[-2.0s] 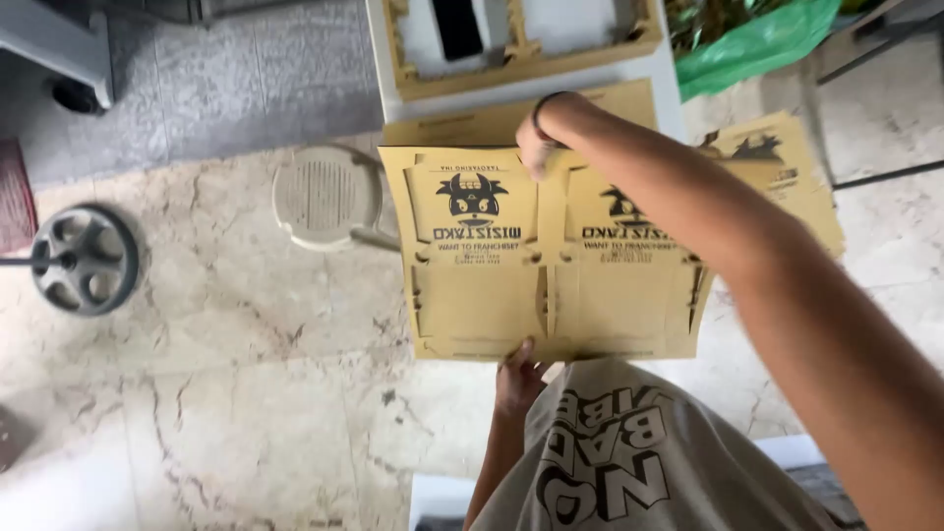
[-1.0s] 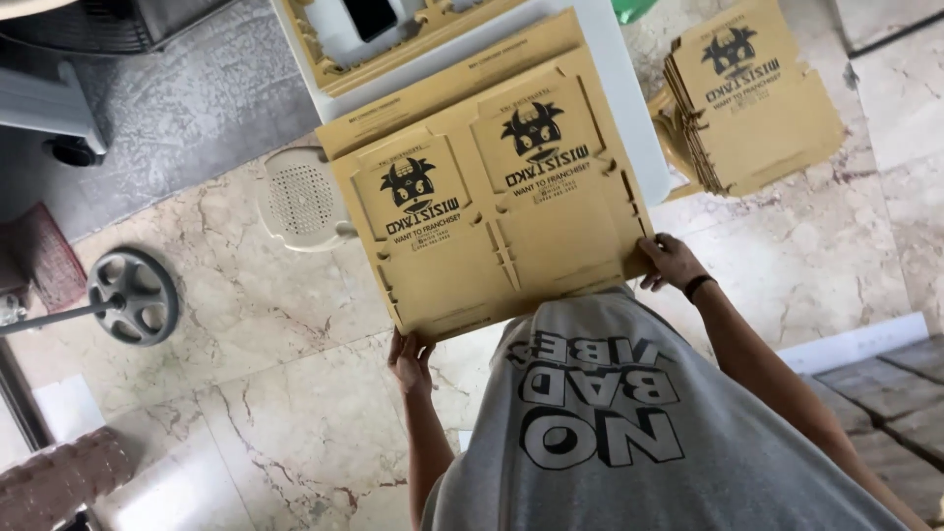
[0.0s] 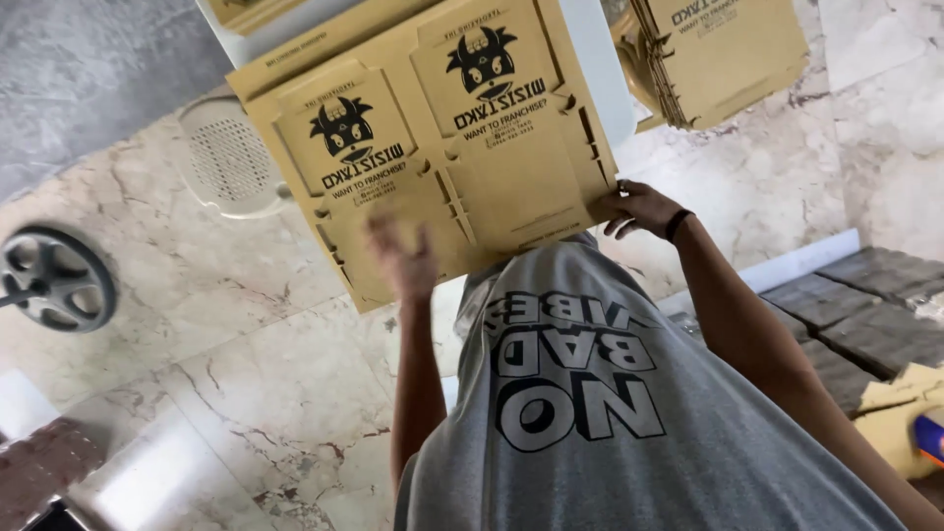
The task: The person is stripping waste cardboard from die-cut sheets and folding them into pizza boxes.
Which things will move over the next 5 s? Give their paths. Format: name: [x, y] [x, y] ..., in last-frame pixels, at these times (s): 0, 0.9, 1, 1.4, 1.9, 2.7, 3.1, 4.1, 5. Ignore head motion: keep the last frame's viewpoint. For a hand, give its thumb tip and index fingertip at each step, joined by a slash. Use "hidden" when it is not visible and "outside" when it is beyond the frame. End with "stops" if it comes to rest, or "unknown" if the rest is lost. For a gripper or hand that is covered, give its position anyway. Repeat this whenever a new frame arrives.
stack of printed die-cut cardboard sheets: [440, 159] [436, 151] [441, 145] [443, 145] [444, 149] [444, 144] [443, 144] [441, 144] [450, 143]
left hand: [420, 225]/[379, 212] [586, 189]/[562, 127] [575, 178]/[567, 114] [602, 180]/[564, 117] [575, 192]/[564, 125] [570, 174]/[576, 158] [568, 181]/[575, 121] [578, 186]/[569, 126] [567, 194]/[572, 142]
right hand: [601, 197]/[604, 196] [598, 200]/[609, 197] [606, 191]/[610, 203] [603, 189]/[616, 182] [601, 195]/[610, 194] [597, 177]/[613, 184] [608, 198]/[614, 192] [605, 193]/[621, 198] [605, 217]/[634, 222]

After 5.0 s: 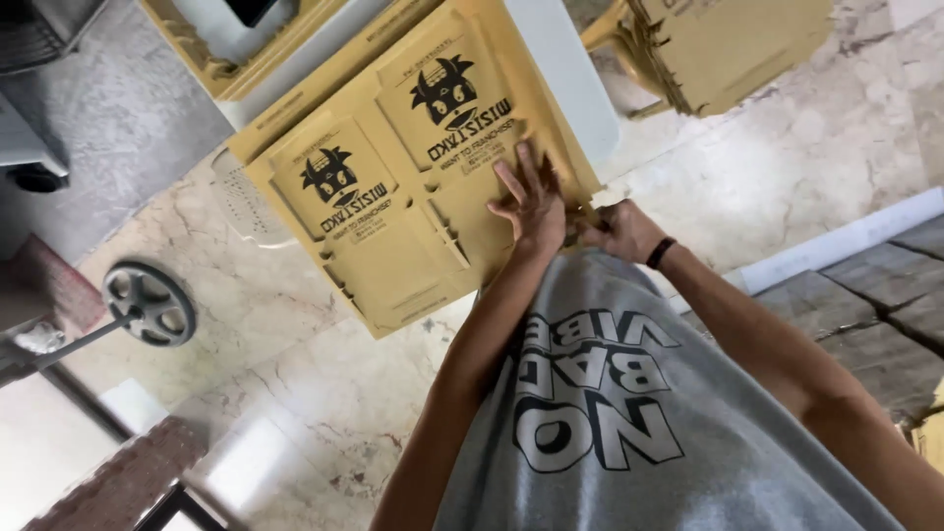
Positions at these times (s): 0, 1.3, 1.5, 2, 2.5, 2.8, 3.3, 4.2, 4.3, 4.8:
left hand: [548, 214]/[546, 161] [494, 236]/[539, 238] [504, 247]/[536, 243] [479, 257]/[538, 242] [481, 245]/[527, 225] [478, 236]/[526, 224] [475, 271]/[529, 225] [477, 249]/[530, 232] [481, 259]/[530, 231] [502, 258]/[528, 198]
right hand: [578, 242]/[610, 243] [507, 250]/[510, 283] [517, 255]/[521, 281] [475, 278]/[482, 291] [470, 278]/[468, 298] [467, 271]/[468, 296] [478, 269]/[475, 285] [481, 269]/[485, 271] [484, 271]/[473, 259] [484, 262]/[476, 277]

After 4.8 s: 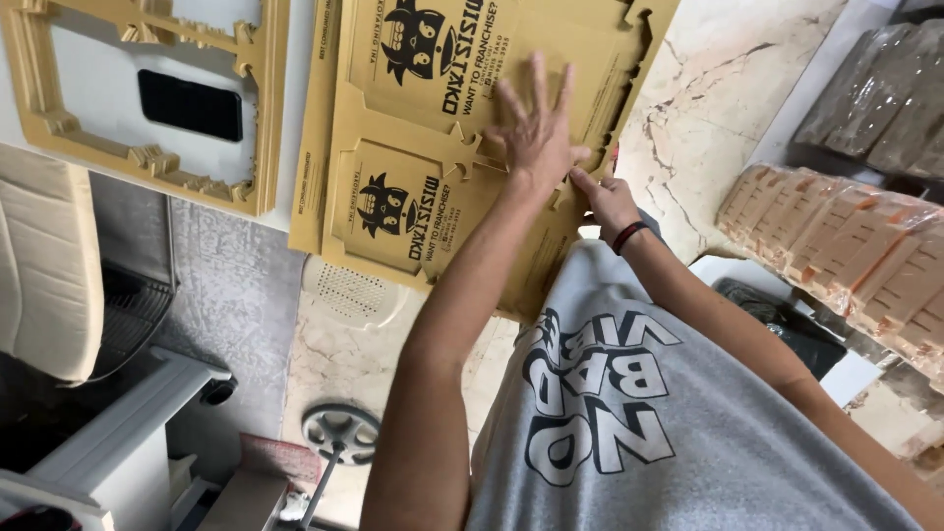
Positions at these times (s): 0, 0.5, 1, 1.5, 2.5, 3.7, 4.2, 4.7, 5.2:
stack of printed die-cut cardboard sheets: [469, 155] [467, 148] [472, 150] [459, 139] [452, 152] [436, 166] [436, 166] [465, 138] [448, 131]
printed cardboard box blanks: hidden hidden hidden [562, 0] [510, 22] outside outside outside outside
left hand: [586, 150]/[568, 62] [547, 138]/[557, 68] [568, 106]/[546, 77] [675, 58]/[650, 47] [605, 100]/[597, 130] [658, 185]/[632, 194] [686, 225]/[666, 248] [538, 296]/[532, 323] [504, 320]/[483, 327]
right hand: [571, 169]/[574, 192] [580, 186]/[588, 182] [579, 167]/[586, 178] outside [633, 5]/[641, 6] outside outside outside [549, 179]/[541, 199]

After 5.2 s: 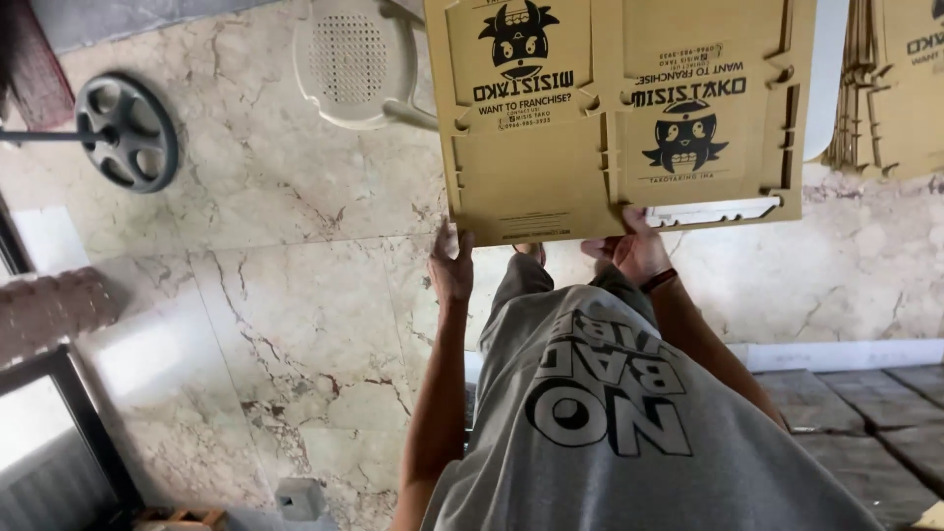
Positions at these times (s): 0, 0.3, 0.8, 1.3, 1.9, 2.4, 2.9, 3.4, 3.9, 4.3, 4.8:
stack of printed die-cut cardboard sheets: [608, 89] [600, 103] [599, 109] [600, 110] [589, 119] [601, 112] [593, 101] [597, 107] [613, 105] [613, 105] [607, 98]
left hand: [472, 233]/[446, 218] [588, 184]/[554, 127] [571, 197]/[565, 117] [580, 190]/[596, 116] [566, 204]/[574, 132] [578, 194]/[586, 129] [578, 215]/[588, 144] [577, 216]/[589, 149] [590, 204]/[593, 137] [575, 202]/[594, 147] [584, 177]/[597, 138]
right hand: [632, 202]/[602, 205] [610, 218]/[598, 211] [605, 214]/[601, 212] [602, 211]/[606, 220] [597, 219]/[607, 228] [638, 207]/[626, 217] [611, 210]/[610, 227] [638, 211]/[647, 208] [591, 200]/[618, 202] [594, 198]/[638, 215] [605, 212]/[622, 221]

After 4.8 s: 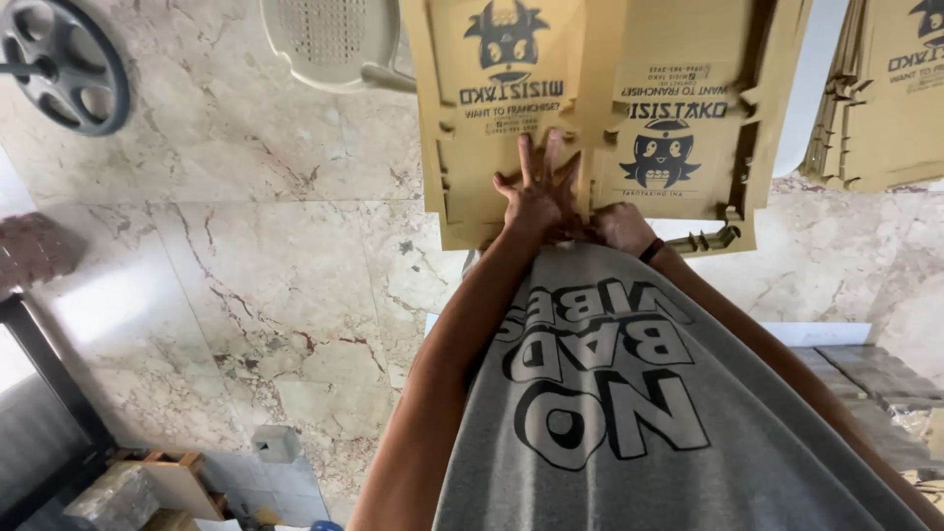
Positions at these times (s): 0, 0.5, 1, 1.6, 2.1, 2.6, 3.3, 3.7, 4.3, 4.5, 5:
stack of printed die-cut cardboard sheets: [597, 103] [600, 107] [587, 121] [589, 125] [602, 113] [606, 132] [597, 136] [599, 145] [594, 137] stops
left hand: [568, 197]/[584, 159] [563, 214]/[582, 163] [543, 225]/[573, 169] [536, 217]/[572, 171] [457, 178]/[415, 134] [447, 168]/[434, 134] [445, 167]/[426, 131] [448, 167]/[426, 129] [447, 168]/[426, 131] [444, 168]/[422, 130] [437, 162]/[423, 128]
right hand: [586, 225]/[601, 233] [568, 230]/[603, 233] [561, 236]/[599, 215] [657, 244]/[691, 244] [754, 186]/[759, 212] [821, 228]/[813, 235] [843, 232]/[832, 239] [816, 219]/[826, 218] [774, 246]/[780, 241] [751, 233]/[766, 231] [759, 231]/[761, 228]

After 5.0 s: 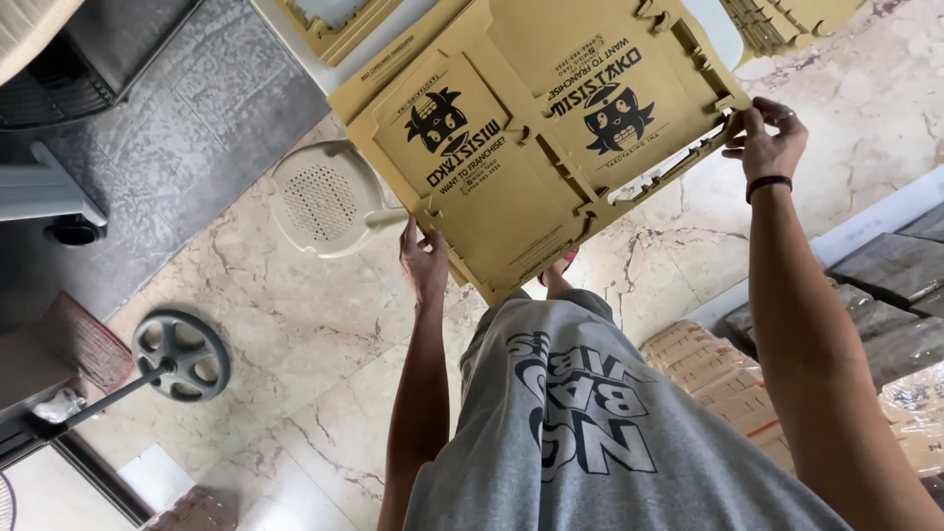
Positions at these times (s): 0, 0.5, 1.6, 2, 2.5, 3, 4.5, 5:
stack of printed die-cut cardboard sheets: [538, 130] [531, 121] [533, 118] [540, 106] [536, 111] [540, 108] [538, 142] [526, 156]
left hand: [436, 232]/[412, 213] [414, 191]/[362, 170] outside outside outside [534, 94]/[531, 49] [510, 258]/[559, 235] [500, 262]/[548, 250]
right hand: [748, 106]/[750, 103] [738, 93]/[748, 85] [743, 104]/[755, 104] [780, 97]/[793, 87] [756, 98]/[760, 95] [641, 207]/[627, 209] [552, 246]/[557, 281] [513, 270]/[511, 300]

